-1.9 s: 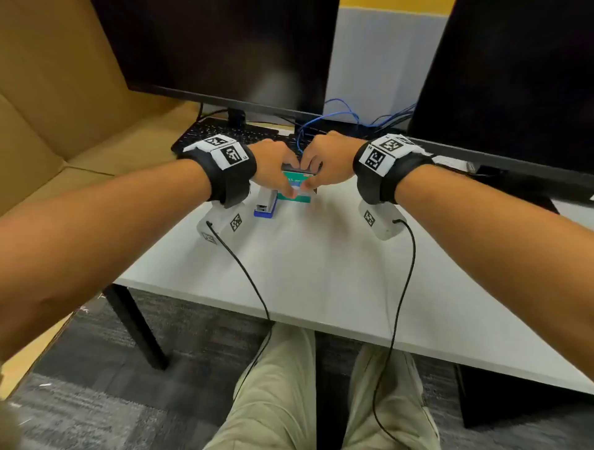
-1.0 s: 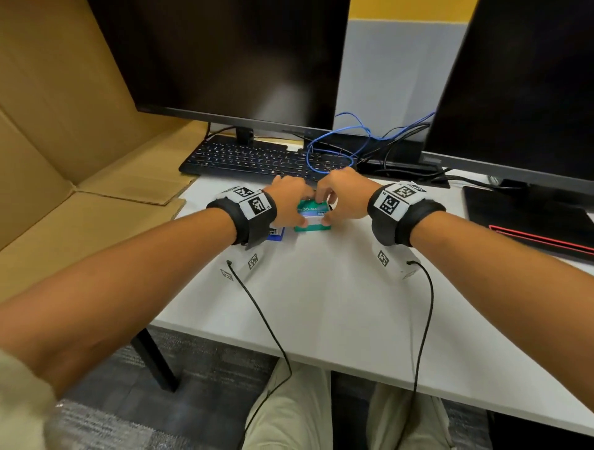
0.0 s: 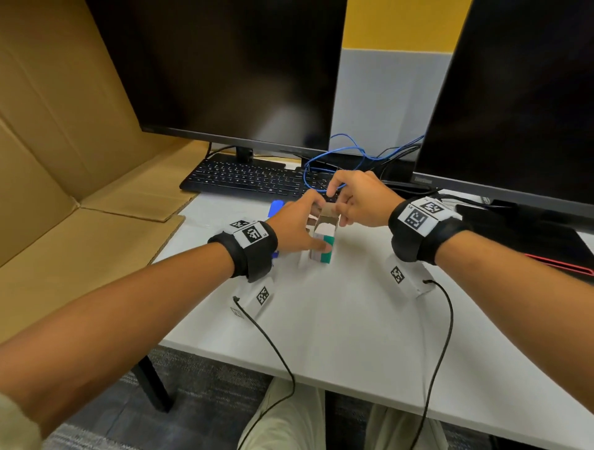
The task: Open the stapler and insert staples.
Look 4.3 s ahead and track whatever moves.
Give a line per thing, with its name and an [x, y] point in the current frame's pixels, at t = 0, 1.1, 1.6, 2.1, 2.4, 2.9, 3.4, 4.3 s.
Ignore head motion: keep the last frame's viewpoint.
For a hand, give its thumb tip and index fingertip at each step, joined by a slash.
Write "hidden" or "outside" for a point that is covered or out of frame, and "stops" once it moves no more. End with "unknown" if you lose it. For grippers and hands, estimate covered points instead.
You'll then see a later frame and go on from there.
left hand: [330, 249]/[323, 212] [319, 228]/[305, 221] [317, 224]/[315, 210] [319, 224]/[318, 213] [319, 224]/[318, 212] [319, 224]/[316, 214] [319, 224]/[316, 211] [317, 226]/[316, 206]
right hand: [337, 204]/[330, 197] [336, 215]/[334, 218] [324, 218]/[322, 222] [328, 220]/[315, 228] [324, 223]/[318, 226] [322, 221]/[318, 222] [322, 217]/[318, 219] [328, 199]/[332, 200]

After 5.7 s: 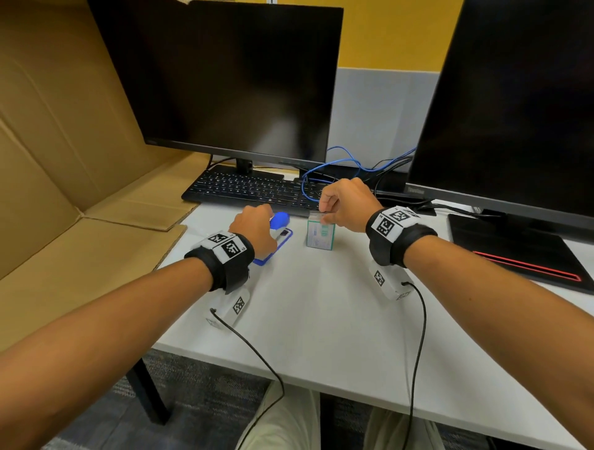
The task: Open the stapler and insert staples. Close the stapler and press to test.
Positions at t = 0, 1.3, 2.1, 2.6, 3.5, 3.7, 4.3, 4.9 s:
blue stapler: [274, 238] [343, 268] [332, 263] [322, 263] [314, 266] [314, 266] [314, 268] [321, 270]
strip of metal staples: hidden [357, 249] [356, 241] [342, 250] stops
left hand: [271, 243]/[270, 216] [339, 269]/[342, 259] [334, 248]/[331, 236] [311, 229]/[309, 221] [258, 244]/[253, 240] [254, 253]/[253, 251] [255, 250]/[253, 253] [304, 286]/[318, 259]
right hand: [322, 221]/[325, 213] [358, 257]/[360, 250] [353, 252]/[360, 250] [347, 259]/[353, 253] [343, 262]/[349, 256] [344, 261]/[349, 255] [343, 261]/[350, 256] [343, 261]/[347, 252]

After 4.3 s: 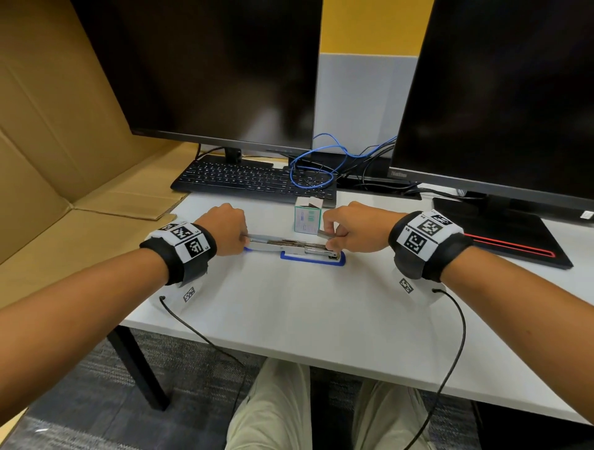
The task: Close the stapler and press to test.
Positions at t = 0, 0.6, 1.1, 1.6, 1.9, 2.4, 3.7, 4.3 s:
strip of metal staples: [326, 235] [323, 234] [309, 240] [310, 242] [310, 243] [304, 245] hidden hidden
left hand: [243, 236]/[242, 239] [290, 268]/[304, 243] [287, 247]/[302, 234] [290, 243]/[303, 233] [292, 244]/[303, 232] [288, 243]/[299, 233] [250, 240]/[246, 229] [268, 222]/[272, 195]
right hand: [327, 243]/[334, 238] [327, 243]/[331, 234] [317, 247]/[321, 238] [313, 255]/[321, 235] [313, 256]/[320, 233] [308, 251]/[304, 241] [335, 250]/[333, 252] [335, 248]/[333, 251]

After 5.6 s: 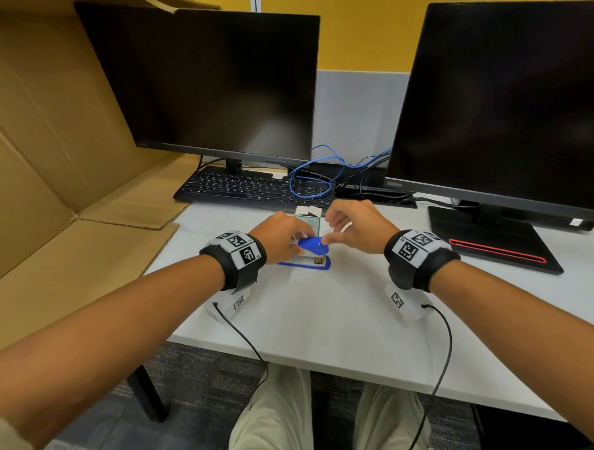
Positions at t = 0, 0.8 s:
blue stapler: [306, 253] [257, 238]
left hand: [300, 249]/[310, 239] [274, 227]/[264, 208]
right hand: [321, 244]/[329, 225] [314, 215]/[311, 213]

